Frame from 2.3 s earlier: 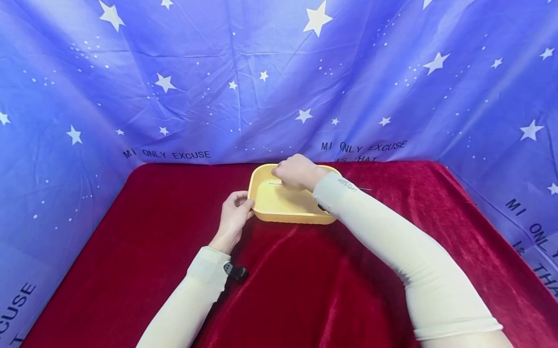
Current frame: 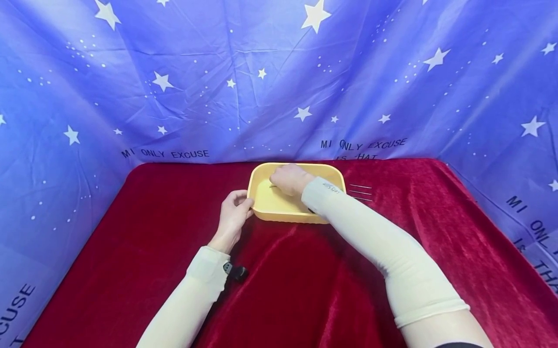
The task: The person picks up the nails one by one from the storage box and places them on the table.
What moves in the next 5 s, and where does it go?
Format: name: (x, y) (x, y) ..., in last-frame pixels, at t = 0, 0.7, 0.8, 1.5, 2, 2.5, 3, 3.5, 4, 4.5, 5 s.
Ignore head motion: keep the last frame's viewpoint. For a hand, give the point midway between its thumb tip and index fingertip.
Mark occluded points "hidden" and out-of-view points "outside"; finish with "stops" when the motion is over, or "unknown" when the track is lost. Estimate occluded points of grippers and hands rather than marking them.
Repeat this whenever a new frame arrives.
thin silver nail: (277, 187) (279, 188) (279, 187) (277, 186) (279, 183) (280, 177) (293, 169) (307, 169) (325, 169) (338, 171) (351, 176)
right hand: (285, 185) (286, 187) (286, 188) (283, 187) (286, 182) (293, 177) (303, 170) (320, 171) (340, 171) (353, 174) (366, 179)

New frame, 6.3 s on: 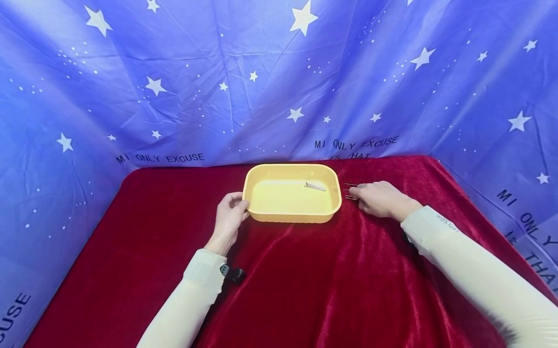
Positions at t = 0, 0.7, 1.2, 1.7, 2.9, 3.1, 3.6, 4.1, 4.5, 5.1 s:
right hand: (370, 201) (369, 203) (370, 204) (364, 199) (354, 184) (353, 181) (345, 188) stops

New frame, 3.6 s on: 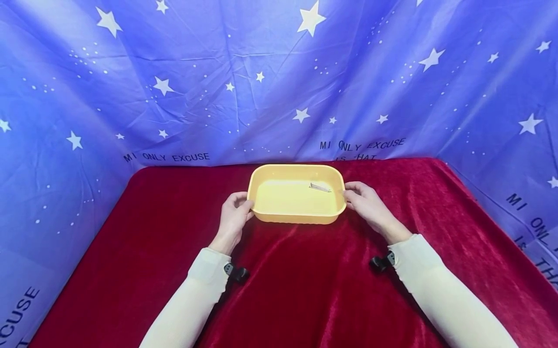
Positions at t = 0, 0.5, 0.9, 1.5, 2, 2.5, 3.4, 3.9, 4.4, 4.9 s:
left hand: (259, 199) (258, 199) (258, 200) (257, 199) (256, 198) (254, 187) (296, 166) (312, 165) (317, 175) (321, 181)

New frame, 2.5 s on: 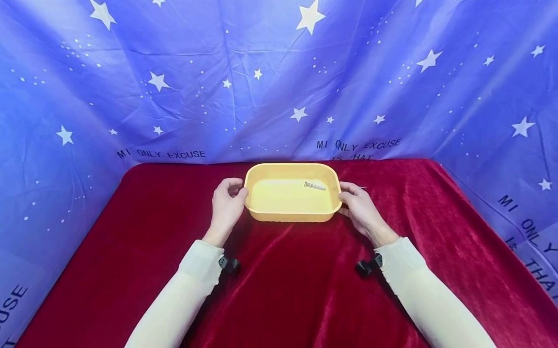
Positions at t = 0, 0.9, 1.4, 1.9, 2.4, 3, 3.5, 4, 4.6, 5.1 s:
left hand: (250, 186) (293, 165) (309, 164) (313, 174) (317, 181) (318, 183) stops

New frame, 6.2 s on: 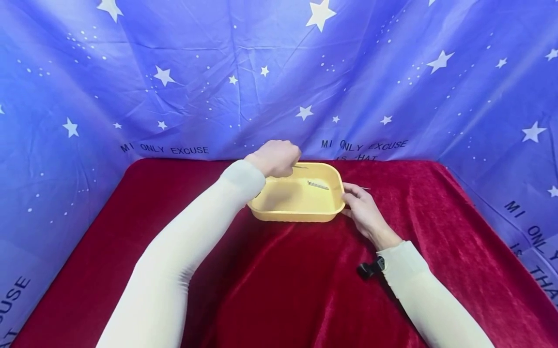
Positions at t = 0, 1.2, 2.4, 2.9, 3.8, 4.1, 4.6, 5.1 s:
thin silver nail: (299, 167) (246, 169) (231, 186) (229, 189) stops
left hand: (294, 166) (244, 170) (228, 187) (225, 190) (225, 191) (224, 191) (225, 188) (226, 179)

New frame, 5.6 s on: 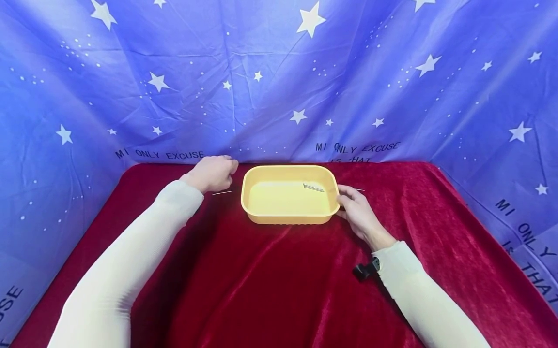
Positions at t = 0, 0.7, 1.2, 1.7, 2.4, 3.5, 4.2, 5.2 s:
left hand: (234, 175) (258, 172) (274, 170) (289, 169) (303, 169) (309, 179) (316, 185) (314, 185)

